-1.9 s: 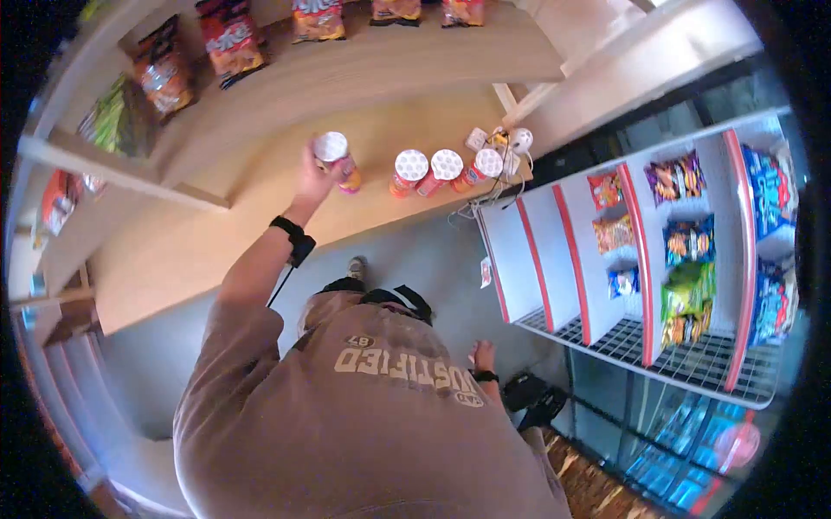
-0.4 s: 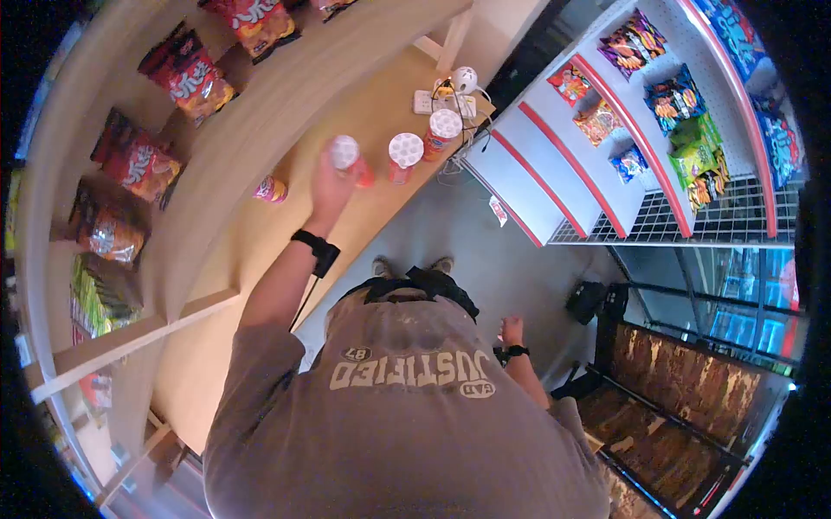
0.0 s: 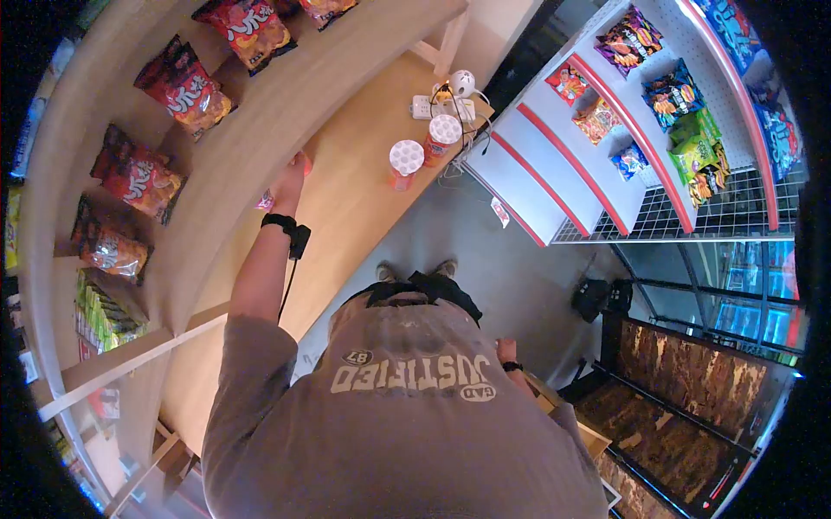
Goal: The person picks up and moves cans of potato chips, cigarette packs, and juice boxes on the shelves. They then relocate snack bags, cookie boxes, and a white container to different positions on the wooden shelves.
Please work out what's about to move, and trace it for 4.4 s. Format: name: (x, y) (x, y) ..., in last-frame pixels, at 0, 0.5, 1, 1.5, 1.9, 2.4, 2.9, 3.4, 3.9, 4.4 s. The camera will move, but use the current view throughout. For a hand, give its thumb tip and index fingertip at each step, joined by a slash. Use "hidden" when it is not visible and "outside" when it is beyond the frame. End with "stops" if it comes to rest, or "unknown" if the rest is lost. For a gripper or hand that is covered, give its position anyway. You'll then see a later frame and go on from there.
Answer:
red potato chip can: (405, 162) (405, 162) (404, 158) (350, 124) (345, 127) (338, 131) stops
red potato chip can: (443, 135) (443, 135) (442, 133) (425, 125) (387, 97) (385, 101) (368, 145) hidden hidden hidden
left hand: (301, 153)/(289, 155) (331, 163)/(309, 156) (409, 178)/(405, 151) (354, 130)/(339, 124) (353, 119)/(344, 112) (356, 214)/(342, 204) (376, 411)/(380, 410) (395, 423)/(401, 421) (367, 460)/(372, 458) (340, 475)/(344, 473)
right hand: (495, 342)/(496, 338) (508, 282)/(515, 275) (441, 156)/(457, 129) (417, 133)/(430, 107) (380, 102)/(386, 80) (385, 102)/(386, 74) (329, 263)/(320, 254) (290, 372)/(286, 364) (247, 411)/(246, 405) (217, 425)/(204, 416)

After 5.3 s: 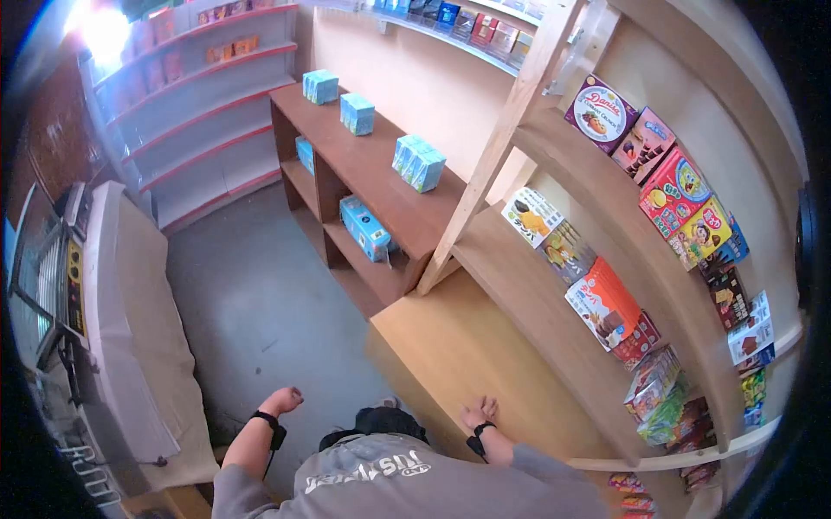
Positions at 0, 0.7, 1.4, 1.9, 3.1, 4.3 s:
gold cigarette pack: hidden (526, 51) (526, 51) (530, 56) (447, 280) (453, 323)
pale pink cigarette pack: (504, 38) (504, 38) (504, 38) (504, 38) (504, 38) (490, 13)
left hand: (302, 400)/(297, 395) (402, 155)/(413, 134) (516, 36)/(523, 24) (522, 38)/(530, 30) (439, 156)/(453, 146) (480, 16)/(482, 8)
right hand: (463, 408)/(486, 397) (477, 406)/(491, 400) (451, 423)/(466, 419) (403, 408)/(419, 407) (438, 269)/(448, 267) (440, 347)/(434, 347)

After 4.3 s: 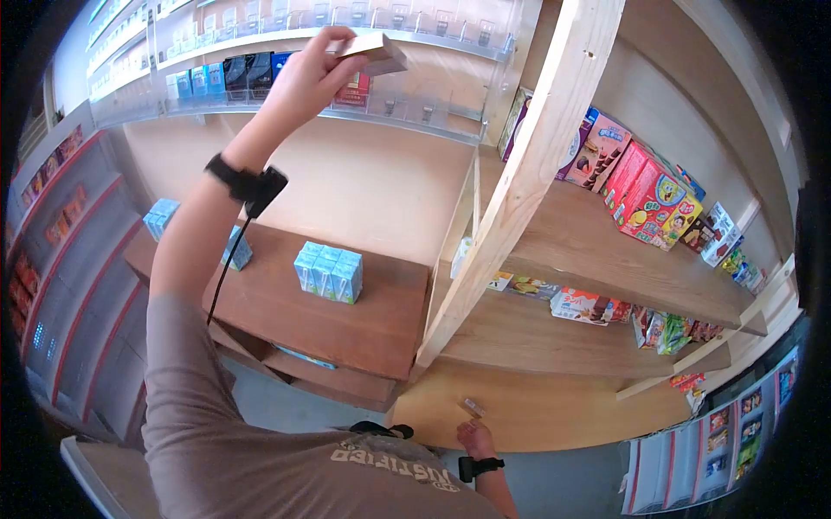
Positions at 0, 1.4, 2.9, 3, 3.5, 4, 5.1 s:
pale pink cigarette pack: (374, 53) (465, 444) (464, 416) (470, 419) (461, 411) (436, 372) (436, 372)
red cigarette pack: (352, 88) hidden (440, 417) (448, 413) (461, 417) (433, 376) hidden
left hand: (360, 65)/(354, 48) (346, 78)/(348, 63) (441, 408)/(439, 404) (448, 405)/(446, 401) (406, 430)/(401, 424) outside outside
right hand: (471, 421)/(465, 424) (462, 446)/(458, 445) (467, 419)/(458, 414) (474, 418)/(464, 412) (464, 402)/(459, 404) (447, 407)/(449, 412) (304, 424)/(302, 426)

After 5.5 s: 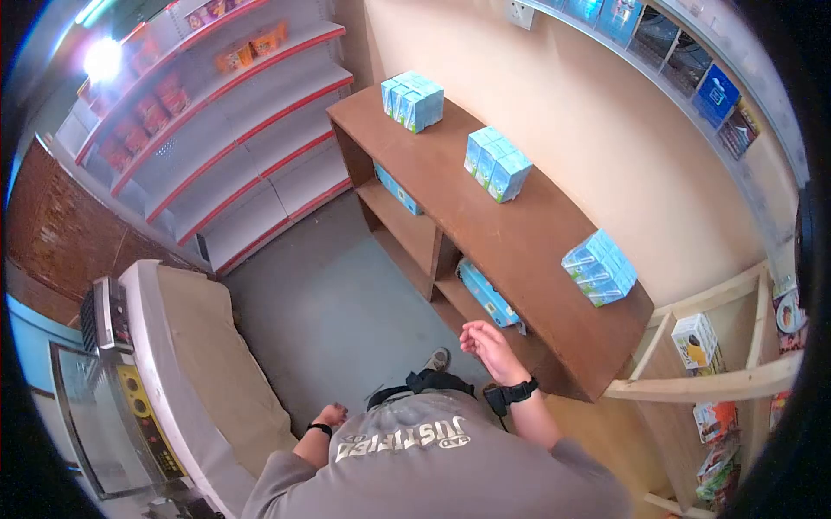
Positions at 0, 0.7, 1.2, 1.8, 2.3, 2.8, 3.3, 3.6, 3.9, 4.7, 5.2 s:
blue juice box: (412, 112) (412, 112) (412, 112) (413, 112) (387, 166) (419, 335) (419, 458) (409, 474) (419, 476) (557, 447) hidden
blue juice box: (400, 105) (400, 105) (400, 105) (396, 109) (398, 118) (384, 199) (383, 303) (365, 319) (391, 334) (465, 369) (521, 424)
blue juice box: (388, 99) (388, 99) (388, 99) (389, 107) (387, 115) (369, 199) (363, 300) (350, 311) (374, 326) (445, 369) (502, 429)
left hand: (345, 410)/(344, 411) (364, 182)/(365, 163) (389, 95)/(398, 78) (388, 101)/(391, 85) (385, 108)/(379, 94) (374, 181)/(380, 166) (392, 308)/(390, 290) (380, 326)/(381, 305) (408, 341)/(409, 320) (485, 378)/(479, 358) (543, 438)/(537, 418)
right hand: (474, 331)/(466, 329) (441, 225)/(435, 224) (391, 134)/(406, 117) (400, 107)/(414, 90) (381, 146)/(398, 143) (447, 303)/(436, 300) (448, 470)/(438, 464) (436, 492)/(432, 479) (442, 487)/(438, 479) (575, 449)/(569, 446) (610, 396)/(614, 393)

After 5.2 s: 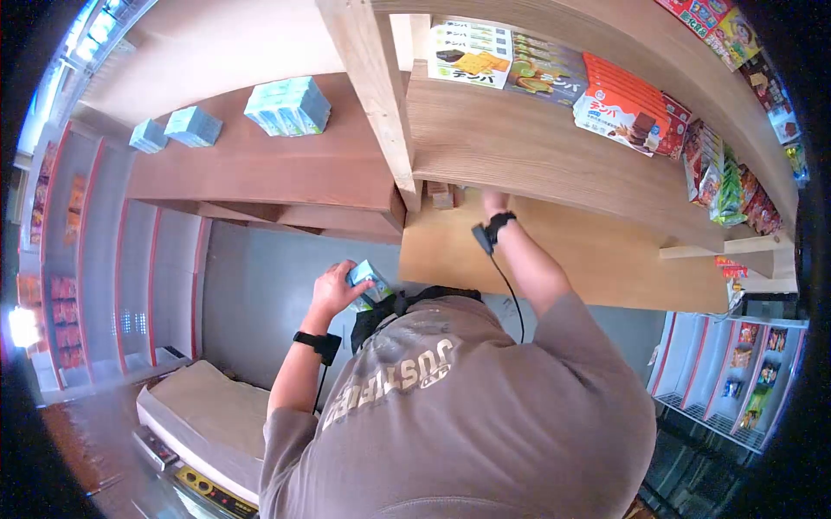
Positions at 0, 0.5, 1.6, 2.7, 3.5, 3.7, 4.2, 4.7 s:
blue juice box: (373, 280) (452, 253) hidden hidden hidden hidden hidden hidden
blue juice box: (361, 297) (418, 276) (469, 245) hidden hidden hidden hidden hidden
left hand: (373, 283)/(354, 268) (441, 258)/(425, 237) (422, 265)/(417, 247) (287, 407)/(291, 406) (277, 398)/(281, 398) (262, 393)/(268, 395) (233, 358)/(237, 360) (211, 337)/(213, 337)
right hand: (476, 184)/(482, 178) (456, 257)/(451, 247) (472, 254)/(466, 246) (348, 307)/(352, 308) (303, 271)/(309, 276) (277, 259)/(282, 261) (298, 251)/(303, 252) (296, 254)/(301, 255)

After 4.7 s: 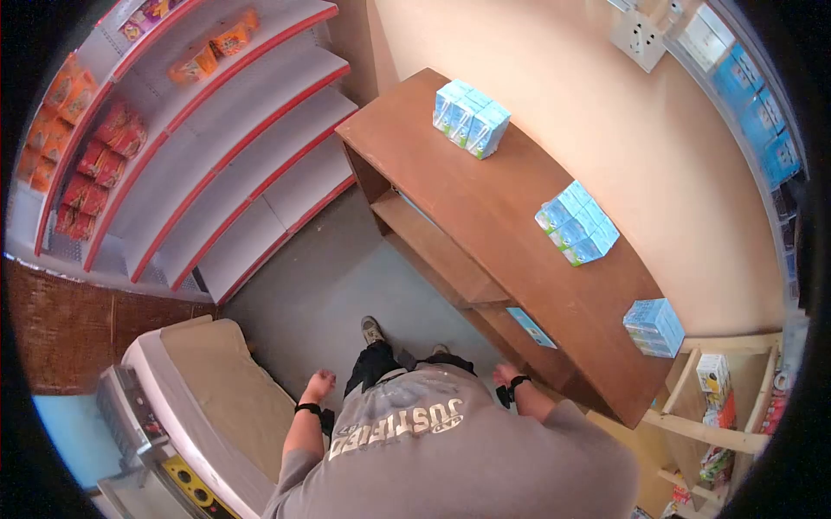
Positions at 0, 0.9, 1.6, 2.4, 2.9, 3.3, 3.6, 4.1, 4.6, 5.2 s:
blue juice box multipack: (470, 118) (462, 117) (436, 161) (464, 416) (478, 434) (463, 477) (443, 497) (483, 514) (621, 462) (638, 418)
left hand: (333, 380)/(333, 379) (293, 328)/(296, 330) (288, 342)/(292, 346) (302, 316)/(302, 315) (326, 365)/(328, 362) (389, 385)/(386, 382) (414, 378)/(411, 374) (480, 389)/(475, 387) (480, 383)/(477, 381) (451, 465)/(447, 465)
right hand: (494, 367)/(494, 368) (459, 120)/(483, 85) (427, 171)/(442, 141) (459, 407)/(471, 407) (481, 460)/(495, 461) (464, 479)/(473, 486) (449, 498)/(443, 506) (496, 517)/outside (625, 466)/(626, 468) (654, 411)/(659, 411)

